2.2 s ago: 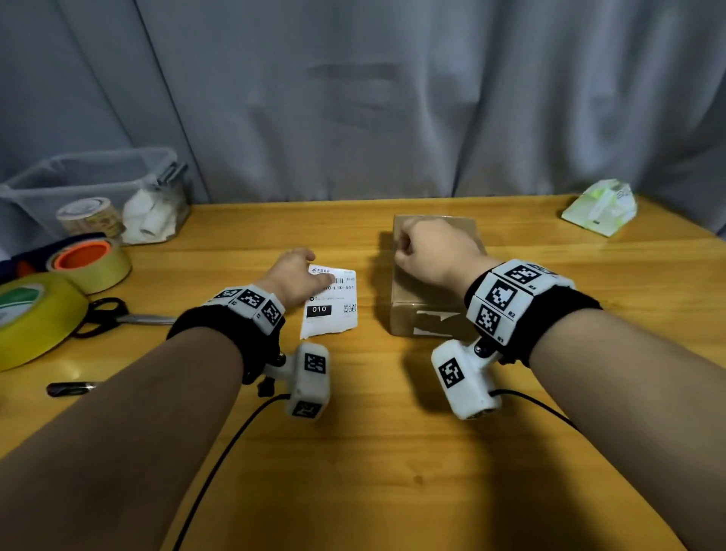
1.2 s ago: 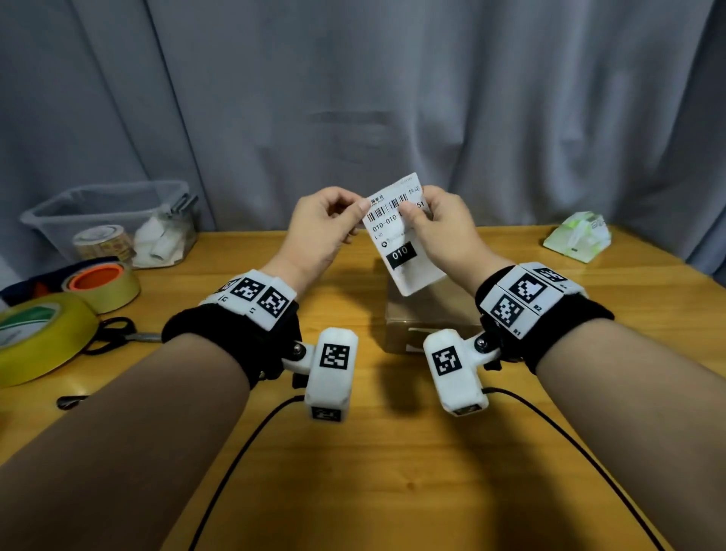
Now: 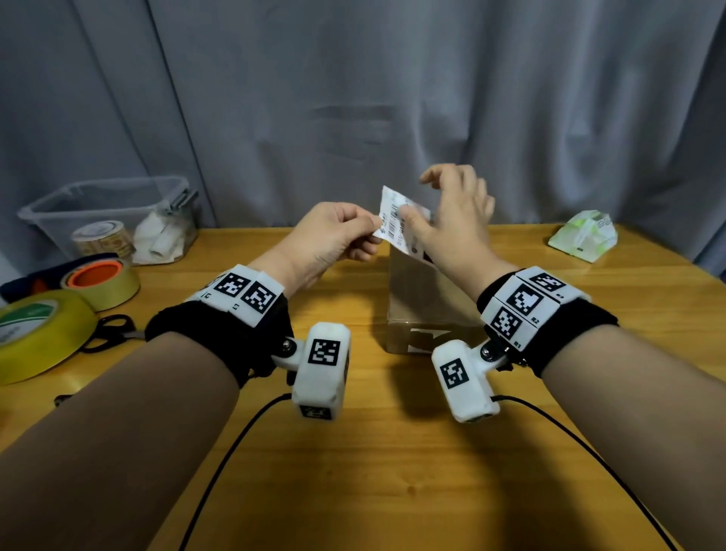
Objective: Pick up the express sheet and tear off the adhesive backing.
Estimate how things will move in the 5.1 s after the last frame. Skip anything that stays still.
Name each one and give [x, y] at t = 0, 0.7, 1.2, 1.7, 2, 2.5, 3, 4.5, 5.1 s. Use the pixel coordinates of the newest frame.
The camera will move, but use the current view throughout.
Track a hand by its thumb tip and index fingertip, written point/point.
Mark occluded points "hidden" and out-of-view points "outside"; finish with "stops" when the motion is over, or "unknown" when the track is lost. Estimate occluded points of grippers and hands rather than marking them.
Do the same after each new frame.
white printed express label: [405, 227] [365, 212] [368, 207] [368, 207] [366, 208] [361, 211] [376, 223] [398, 242] [414, 251]
left hand: [379, 222]/[384, 229] [374, 205]/[383, 213] [388, 213]/[392, 217] [388, 213]/[390, 217] [383, 210]/[386, 215] [374, 211]/[377, 217] [369, 218]/[376, 221] [397, 215]/[391, 225] [410, 229]/[411, 234]
right hand: [401, 206]/[416, 187] [385, 208]/[372, 202] [390, 203]/[375, 200] [390, 203]/[373, 202] [378, 212]/[369, 207] [379, 208]/[378, 213] [396, 204]/[391, 208] [407, 222]/[394, 224] [414, 232]/[413, 236]

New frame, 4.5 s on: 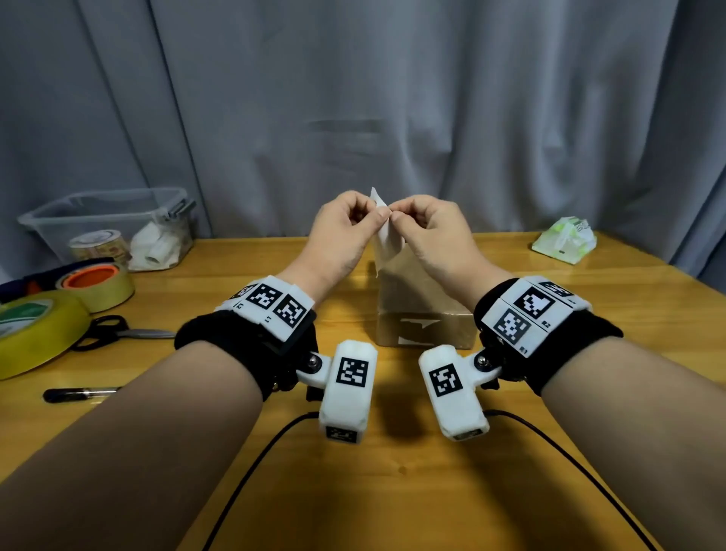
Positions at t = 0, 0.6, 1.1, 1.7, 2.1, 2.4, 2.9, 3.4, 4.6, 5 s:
white printed express label: [385, 225] [398, 231] [396, 226] [391, 225] [392, 236] [387, 239] [388, 241] [391, 240] [381, 247] [393, 237]
white label backing paper: hidden hidden [376, 225] [361, 231] [355, 244] [345, 248] [338, 253] [351, 264] [347, 273] [360, 260]
left hand: [384, 206]/[378, 213] [397, 218]/[397, 221] [370, 224]/[375, 233] [354, 226]/[346, 226] [358, 244]/[339, 219] [340, 251]/[328, 227] [321, 259]/[320, 237] [370, 286]/[355, 242] [354, 220]/[334, 251] [354, 220]/[350, 243]
right hand: [393, 212]/[381, 214] [400, 220]/[399, 223] [412, 211]/[406, 217] [403, 211]/[396, 220] [408, 217]/[400, 226] [412, 219]/[404, 227] [419, 214]/[413, 226] [405, 211]/[396, 208] [415, 216]/[399, 224] [403, 208]/[400, 216]

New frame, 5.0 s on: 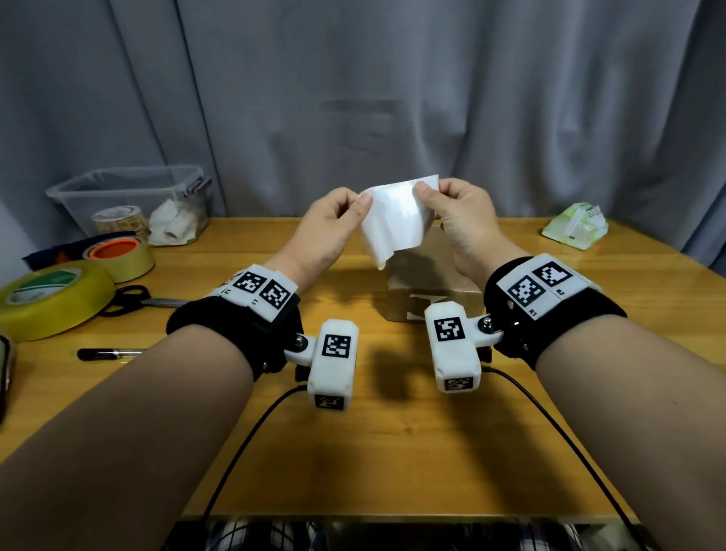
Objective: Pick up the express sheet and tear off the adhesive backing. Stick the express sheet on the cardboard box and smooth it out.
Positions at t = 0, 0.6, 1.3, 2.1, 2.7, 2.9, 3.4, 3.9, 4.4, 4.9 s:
white printed express label: [406, 214] [401, 211] [401, 214] [444, 214] [404, 239] [405, 241] [416, 197] [433, 219] [398, 231] [393, 246]
white label backing paper: [374, 233] [360, 226] [344, 226] [303, 243] [329, 290] [319, 302] stops
left hand: [369, 195]/[364, 217] [343, 204]/[341, 221] [321, 209]/[319, 225] [289, 218]/[284, 222] [331, 289]/[322, 283] [355, 260]/[340, 245] [412, 222]/[399, 205] [417, 220]/[421, 220] [380, 227]/[382, 228] [376, 236]/[376, 231]
right hand: [416, 185]/[414, 192] [427, 183]/[423, 197] [430, 191]/[432, 201] [453, 192]/[455, 202] [404, 206]/[402, 227] [408, 208]/[408, 229] [427, 165]/[417, 184] [441, 213]/[436, 237] [394, 236]/[405, 251] [403, 260]/[396, 259]

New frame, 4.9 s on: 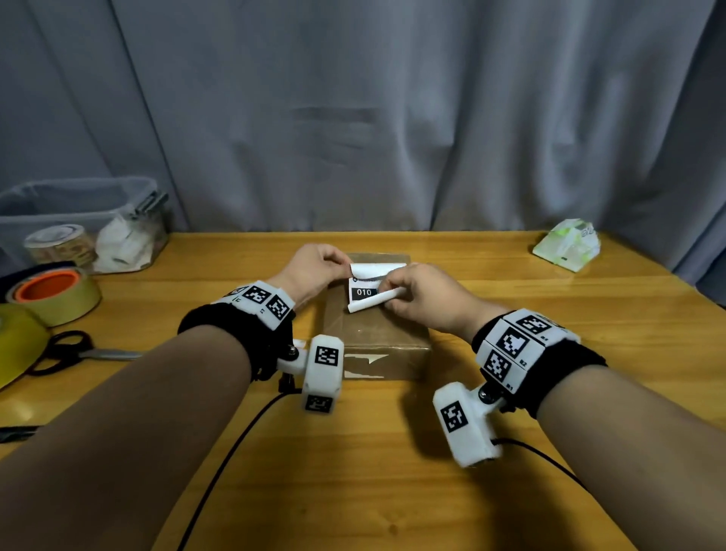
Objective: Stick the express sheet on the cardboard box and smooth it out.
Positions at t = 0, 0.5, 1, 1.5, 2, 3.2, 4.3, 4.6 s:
left hand: [356, 272]/[354, 267] [358, 271]/[353, 272] [356, 273]/[352, 273] [355, 278]/[352, 270] [359, 295]/[332, 263] [348, 300]/[333, 274] [368, 313]/[374, 283] [369, 330]/[369, 298]
right hand: [385, 304]/[378, 302] [381, 300]/[374, 299] [376, 299]/[371, 296] [379, 305]/[374, 303] [370, 259]/[348, 285] [348, 299]/[353, 281] [363, 302]/[375, 283] [360, 323]/[378, 296]

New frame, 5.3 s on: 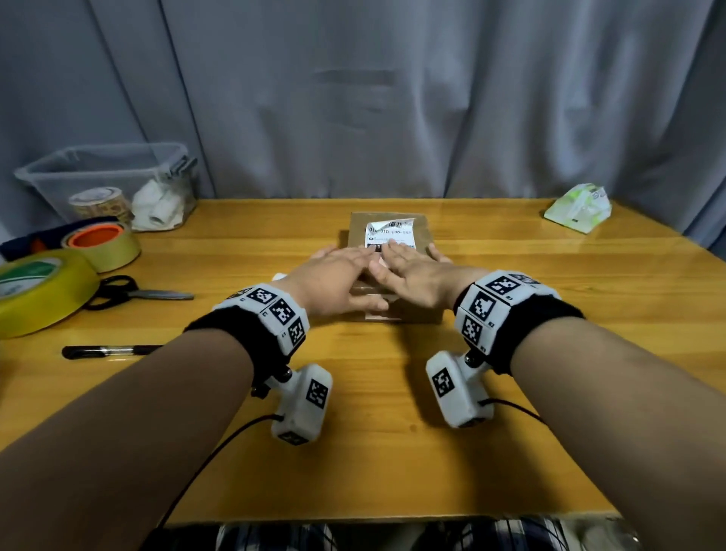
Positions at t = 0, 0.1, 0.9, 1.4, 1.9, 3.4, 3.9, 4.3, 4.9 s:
left hand: [387, 307]/[378, 248] [386, 304]/[379, 251] [389, 267]/[392, 266] [380, 264]/[376, 245] [379, 267]/[370, 229] [371, 228]/[365, 215] [385, 223]/[364, 220] [377, 224]/[366, 227] [356, 240]/[354, 226]
right hand: [369, 267]/[382, 246] [381, 269]/[393, 247] [393, 267]/[393, 252] [375, 274]/[374, 254] [366, 248]/[369, 234] [399, 246]/[399, 227] [385, 232]/[404, 217] [392, 232]/[399, 229] [356, 236]/[364, 225]

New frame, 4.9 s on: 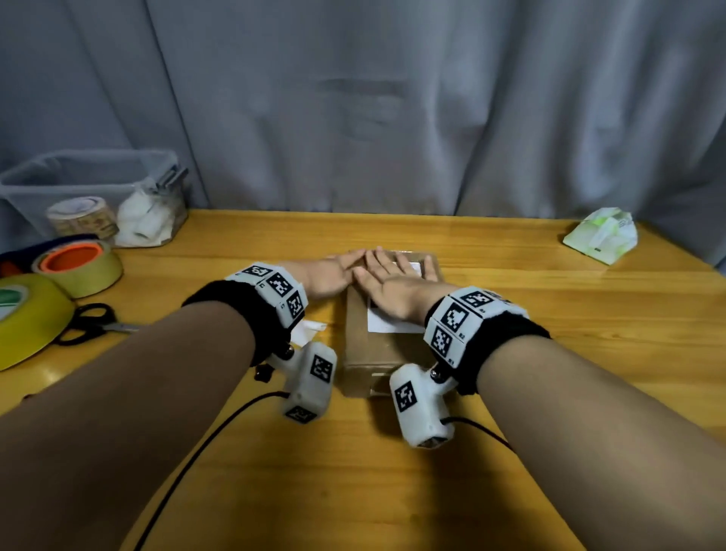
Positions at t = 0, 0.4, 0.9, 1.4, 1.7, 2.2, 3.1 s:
left hand: [358, 273]/[356, 254] [361, 271]/[359, 251] [402, 286]/[404, 258] [390, 281]/[384, 255] [384, 271]/[370, 248] [386, 273]/[385, 251] [376, 317]/[364, 257]
right hand: [358, 272]/[368, 255] [379, 263]/[398, 245] [408, 282]/[410, 249] [407, 285]/[409, 259] [401, 282]/[410, 255] [401, 274]/[408, 246] [417, 308]/[422, 269]

